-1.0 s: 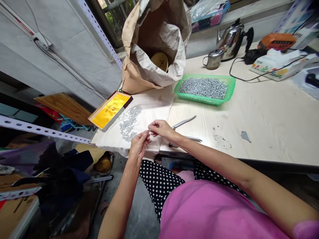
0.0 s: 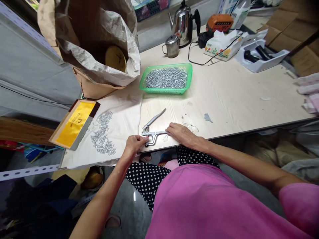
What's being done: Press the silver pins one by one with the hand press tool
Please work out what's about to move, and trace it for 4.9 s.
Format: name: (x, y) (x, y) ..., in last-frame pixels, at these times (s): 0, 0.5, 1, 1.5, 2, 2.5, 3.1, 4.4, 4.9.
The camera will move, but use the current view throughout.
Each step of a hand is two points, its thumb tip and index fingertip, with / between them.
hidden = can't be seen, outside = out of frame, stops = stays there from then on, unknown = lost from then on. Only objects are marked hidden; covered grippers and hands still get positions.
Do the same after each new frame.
silver hand press pliers: (154, 133) (153, 134) (154, 136) (154, 135) (154, 136) (160, 130) (154, 130) stops
left hand: (151, 138)/(145, 144) (152, 141)/(144, 147) (153, 145)/(147, 148) (154, 145)/(146, 149) (150, 143)/(146, 150) (160, 134)/(160, 127) (167, 140)/(167, 131) (125, 191)/(95, 166) unknown
right hand: (168, 132)/(169, 135) (170, 131)/(169, 136) (168, 134)/(169, 134) (165, 135)/(156, 119) (164, 134)/(163, 124) (165, 133)/(165, 128) (164, 128)/(165, 124) (155, 75)/(151, 59) unknown

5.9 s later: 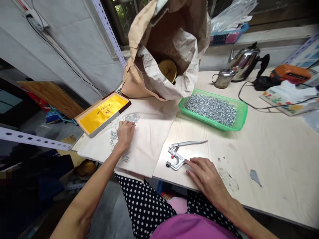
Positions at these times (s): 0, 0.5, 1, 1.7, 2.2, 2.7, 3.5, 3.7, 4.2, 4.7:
silver hand press pliers: (180, 157) (182, 157) (188, 156) (187, 155) (188, 155) (187, 156) (195, 152) (198, 153) (200, 155) (191, 159)
small silver pin: hidden hidden (150, 127) (184, 164) (183, 165) (183, 166) hidden hidden hidden hidden
left hand: (134, 125)/(135, 125) (136, 121)/(135, 123) (150, 127)/(150, 128) (188, 164)/(178, 166) (191, 167)/(177, 167) (190, 167)/(179, 168) (192, 161)/(192, 150) (195, 160)/(198, 145) (198, 161)/(198, 152) (191, 200)/(197, 189)
right hand: (191, 170)/(184, 161) (197, 163)/(188, 157) (200, 159)/(194, 154) (199, 158)/(193, 153) (199, 158)/(193, 154) (198, 161)/(193, 137) (198, 160)/(199, 150) (201, 163)/(200, 149) (202, 161)/(202, 150) (178, 167)/(182, 169)

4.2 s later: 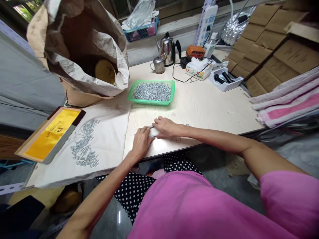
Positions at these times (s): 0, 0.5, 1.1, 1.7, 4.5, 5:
silver hand press pliers: (153, 132) (142, 137) (142, 137) (145, 140) hidden hidden
left hand: (154, 137)/(153, 131) (152, 166)/(153, 156) (103, 149)/(105, 147) (92, 138)/(92, 140) unknown
right hand: (157, 135)/(156, 128) (140, 148)/(144, 148) (136, 101)/(137, 100) (152, 141)/(151, 141) (166, 69)/(165, 69) (157, 74)/(158, 76)

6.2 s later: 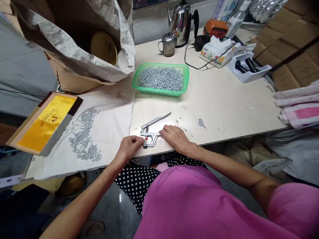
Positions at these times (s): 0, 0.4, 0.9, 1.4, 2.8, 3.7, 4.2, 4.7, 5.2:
silver hand press pliers: (154, 134) (154, 135) (154, 135) (154, 135) (154, 136) (161, 129) (153, 131) (148, 128) (148, 128)
left hand: (146, 138)/(143, 144) (148, 138)/(142, 145) (149, 138)/(144, 145) (151, 141)/(145, 146) (150, 144)/(146, 149) (163, 131)/(160, 130) (168, 151)/(167, 137) (105, 154)/(107, 152) (94, 147)/(97, 150)
right hand: (162, 134)/(162, 135) (162, 133)/(162, 135) (164, 133)/(162, 135) (165, 134)/(162, 136) (164, 138)/(162, 123) (168, 127)/(167, 128) (159, 125)/(153, 113) (146, 146)/(149, 146) (155, 83)/(154, 80)

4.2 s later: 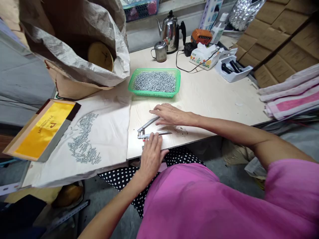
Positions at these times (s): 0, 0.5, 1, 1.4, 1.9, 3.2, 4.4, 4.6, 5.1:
silver hand press pliers: (150, 131) (145, 129) (145, 129) (148, 136) (148, 126) (146, 133) (149, 137) stops
small silver pin: hidden hidden hidden hidden (121, 136) hidden (143, 146) stops
left hand: (165, 149)/(164, 135) (105, 155)/(106, 153) (93, 150)/(96, 153) (98, 144)/(99, 144) (120, 135)/(119, 135) (158, 142)/(161, 142) (146, 142)/(142, 149) (147, 144)/(143, 149) (146, 145)/(142, 150)
right hand: (155, 125)/(149, 114) (143, 145)/(147, 146) (149, 85)/(148, 83) (155, 120)/(151, 121) (125, 138)/(122, 135) (152, 118)/(153, 121) (157, 135)/(156, 138) stops

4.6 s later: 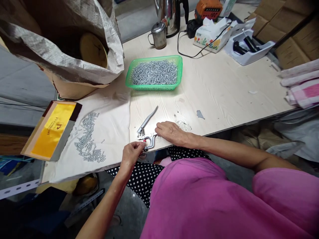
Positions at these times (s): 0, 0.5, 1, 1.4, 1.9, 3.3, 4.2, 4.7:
right hand: (159, 132)/(158, 135) (157, 132)/(158, 133) (150, 116)/(151, 119) (151, 114)/(152, 118) (150, 114)/(152, 119) (157, 113)/(156, 117) (166, 143)/(157, 119) (164, 138)/(156, 123)

